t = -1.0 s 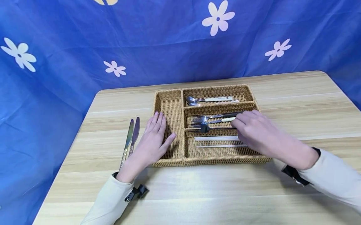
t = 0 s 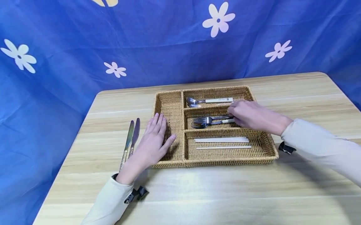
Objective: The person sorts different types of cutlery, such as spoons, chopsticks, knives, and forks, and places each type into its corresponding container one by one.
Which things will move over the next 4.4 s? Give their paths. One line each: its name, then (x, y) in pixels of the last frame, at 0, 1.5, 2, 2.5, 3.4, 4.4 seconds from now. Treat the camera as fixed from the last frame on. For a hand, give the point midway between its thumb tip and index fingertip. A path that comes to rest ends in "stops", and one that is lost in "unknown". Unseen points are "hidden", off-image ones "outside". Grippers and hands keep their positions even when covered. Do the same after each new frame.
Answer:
right hand: (226, 120) (242, 108) (247, 114) (248, 116) stops

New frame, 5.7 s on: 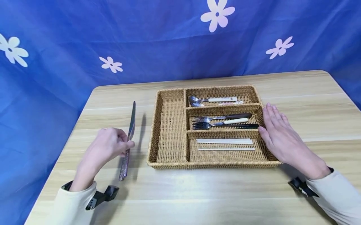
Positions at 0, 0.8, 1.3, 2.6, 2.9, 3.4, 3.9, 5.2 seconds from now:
iridescent green-bladed table knife: (129, 141) (170, 125) (178, 131) stops
rose-gold table knife: (127, 153) (127, 153) (127, 153) (127, 146) (127, 146) (129, 144) (136, 129) (168, 127)
left hand: (121, 147) (164, 135) (168, 139) (114, 146) (114, 151) (118, 150) (125, 136) (156, 130)

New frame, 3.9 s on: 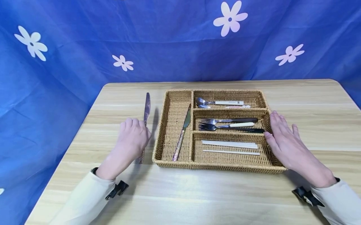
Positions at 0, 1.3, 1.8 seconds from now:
rose-gold table knife: (144, 127) (175, 127) hidden
left hand: (133, 133) (162, 129) unknown

